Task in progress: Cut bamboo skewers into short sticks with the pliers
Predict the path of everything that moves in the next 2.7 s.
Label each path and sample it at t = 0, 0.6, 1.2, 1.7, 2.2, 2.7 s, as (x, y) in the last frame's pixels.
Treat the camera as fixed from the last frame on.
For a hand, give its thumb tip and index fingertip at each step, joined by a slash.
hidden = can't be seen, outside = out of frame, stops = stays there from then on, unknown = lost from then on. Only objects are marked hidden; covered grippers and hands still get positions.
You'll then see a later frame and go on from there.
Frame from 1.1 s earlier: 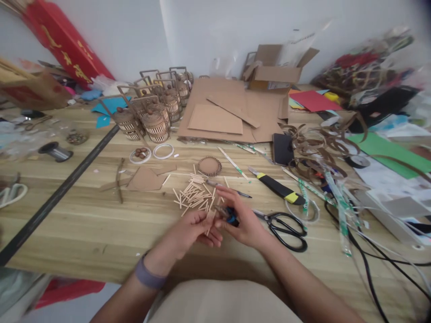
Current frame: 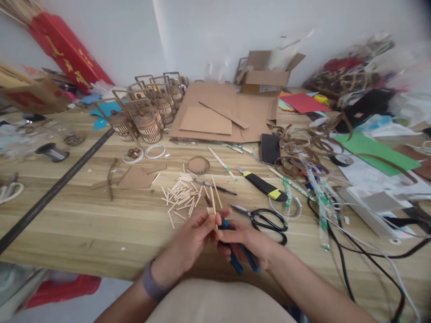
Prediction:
blue-handled pliers: (230, 239) (230, 214) (224, 234) (216, 231) (216, 228) (218, 231)
small bunch of bamboo sticks: (211, 214) (190, 206) (195, 228) stops
left hand: (218, 213)/(215, 225) (197, 200)/(198, 212) (205, 223)/(209, 234) (204, 222)/(208, 238) (205, 216)/(208, 234) (207, 219)/(208, 237)
right hand: (216, 230)/(217, 231) (226, 231)/(217, 219) (230, 259)/(219, 248) (222, 254)/(213, 247) (219, 249)/(212, 242) (222, 253)/(216, 244)

